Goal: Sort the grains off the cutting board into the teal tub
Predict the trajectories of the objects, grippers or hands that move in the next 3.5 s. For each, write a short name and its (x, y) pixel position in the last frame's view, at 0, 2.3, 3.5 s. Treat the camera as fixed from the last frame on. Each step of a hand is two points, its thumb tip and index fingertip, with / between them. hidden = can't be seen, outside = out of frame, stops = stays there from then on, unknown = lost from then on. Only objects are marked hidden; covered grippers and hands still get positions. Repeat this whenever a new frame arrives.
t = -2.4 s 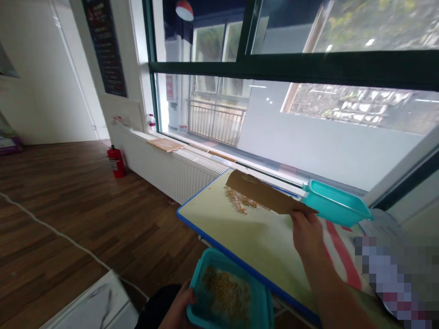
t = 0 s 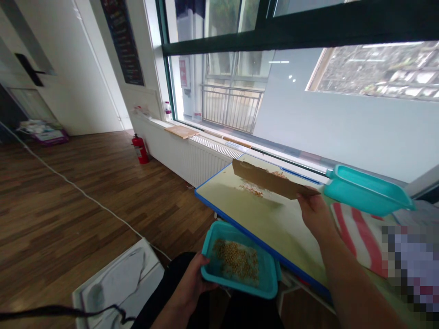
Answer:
brown cardboard sheet: (270, 182) (255, 190) (258, 203)
teal tub with grains: (239, 261) (226, 241) (239, 250)
small batch of yellow grains: (252, 191) (253, 198) (252, 211)
left hand: (207, 255)/(212, 253) (201, 224)/(204, 231) (211, 234)/(214, 238)
right hand: (297, 194)/(298, 189) (279, 189)/(281, 186) (280, 191)/(282, 191)

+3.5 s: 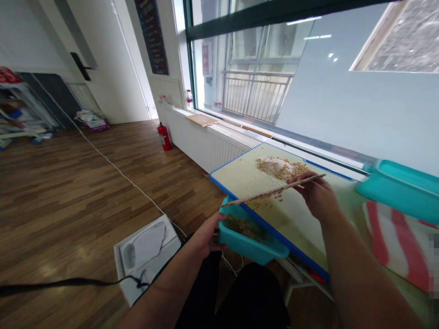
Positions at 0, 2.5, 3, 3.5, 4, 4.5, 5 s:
brown cardboard sheet: (273, 191) (293, 178) (286, 184) (275, 191) (270, 199) (258, 187) (269, 192)
small batch of yellow grains: (266, 199) (271, 200) (271, 200) (268, 205) (266, 213) (261, 210) (261, 211)
right hand: (300, 179)/(302, 181) (333, 194)/(328, 189) (320, 205)/(316, 198) (316, 219)/(307, 212) (315, 233)/(307, 219) (297, 192)/(292, 187) (298, 183)/(300, 182)

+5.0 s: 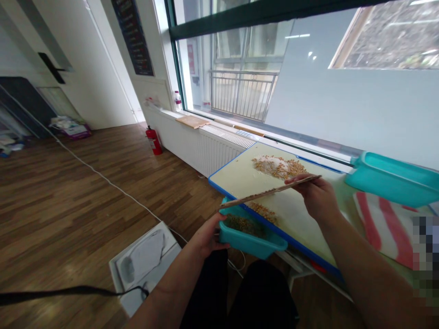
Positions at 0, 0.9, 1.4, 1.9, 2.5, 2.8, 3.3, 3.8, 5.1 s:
brown cardboard sheet: (269, 192) (275, 200) (283, 188) (314, 210) (292, 209) (283, 209) (282, 213) (279, 214) (255, 189)
teal tub with grains: (250, 231) (251, 231) (250, 232) (249, 231) (249, 232) (249, 232) (248, 235) (243, 230) (241, 224)
small batch of yellow grains: (263, 211) (267, 215) (266, 214) (266, 214) (266, 214) (266, 214) (260, 213) (253, 210) (257, 208)
left hand: (224, 216)/(226, 219) (225, 217)/(227, 220) (224, 219)/(227, 221) (225, 220)/(227, 221) (225, 227)/(226, 227) (225, 229)/(225, 228) (225, 229)/(225, 227) (221, 226)/(222, 225) (218, 220)/(220, 220)
right hand: (296, 181)/(298, 180) (304, 186)/(305, 185) (318, 187)/(323, 182) (358, 239)/(359, 233) (314, 245)/(315, 235) (302, 245)/(304, 238) (287, 250)/(293, 258) (285, 250)/(291, 269) (276, 190)/(273, 186)

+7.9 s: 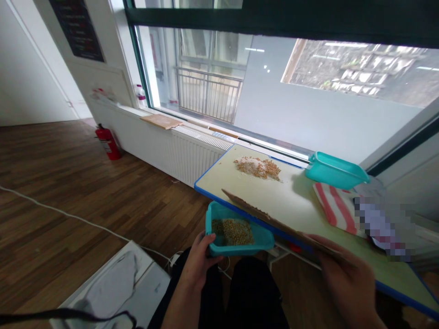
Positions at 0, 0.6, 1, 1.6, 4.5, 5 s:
brown cardboard sheet: (281, 228) (279, 232) (292, 236) (286, 238) (300, 239) (311, 196)
right hand: (315, 247)/(304, 237) (320, 255)/(308, 244) (338, 272)/(326, 259) (329, 270)/(315, 255) (351, 259)/(335, 253) (336, 234)/(334, 232)

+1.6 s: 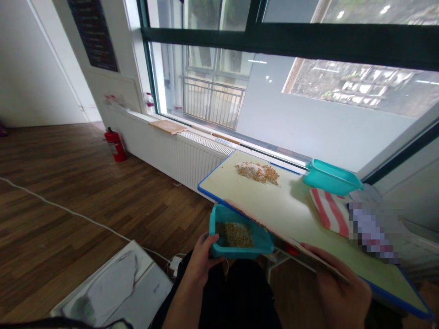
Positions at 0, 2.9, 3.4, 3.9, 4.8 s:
brown cardboard sheet: (281, 237) (294, 238) (305, 198) (294, 181) (279, 157)
right hand: (319, 265)/(307, 252) (339, 256)/(326, 251) (326, 233)/(325, 231) unknown

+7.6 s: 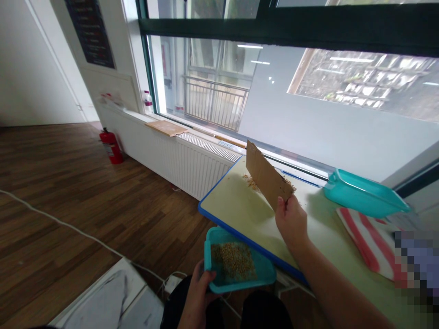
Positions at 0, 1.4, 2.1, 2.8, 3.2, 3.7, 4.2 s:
brown cardboard sheet: (266, 177) (263, 175) (262, 175) (259, 173) (256, 170) (251, 171) (250, 172)
teal tub with grains: (236, 261) (236, 260) (236, 259) (232, 258) (223, 253) stops
small batch of yellow grains: (237, 259) (235, 257) (236, 257) (232, 255) (225, 251) stops
left hand: (211, 268)/(209, 259) (211, 267)/(208, 259) (212, 268)/(209, 259) (208, 266)/(205, 258) (200, 261)/(197, 256) stops
right hand: (280, 198)/(278, 196) (276, 193)/(277, 188) (275, 192)/(274, 187) (273, 190)/(273, 183) (271, 186)/(270, 181) (269, 185)/(269, 179) (269, 183)/(269, 178)

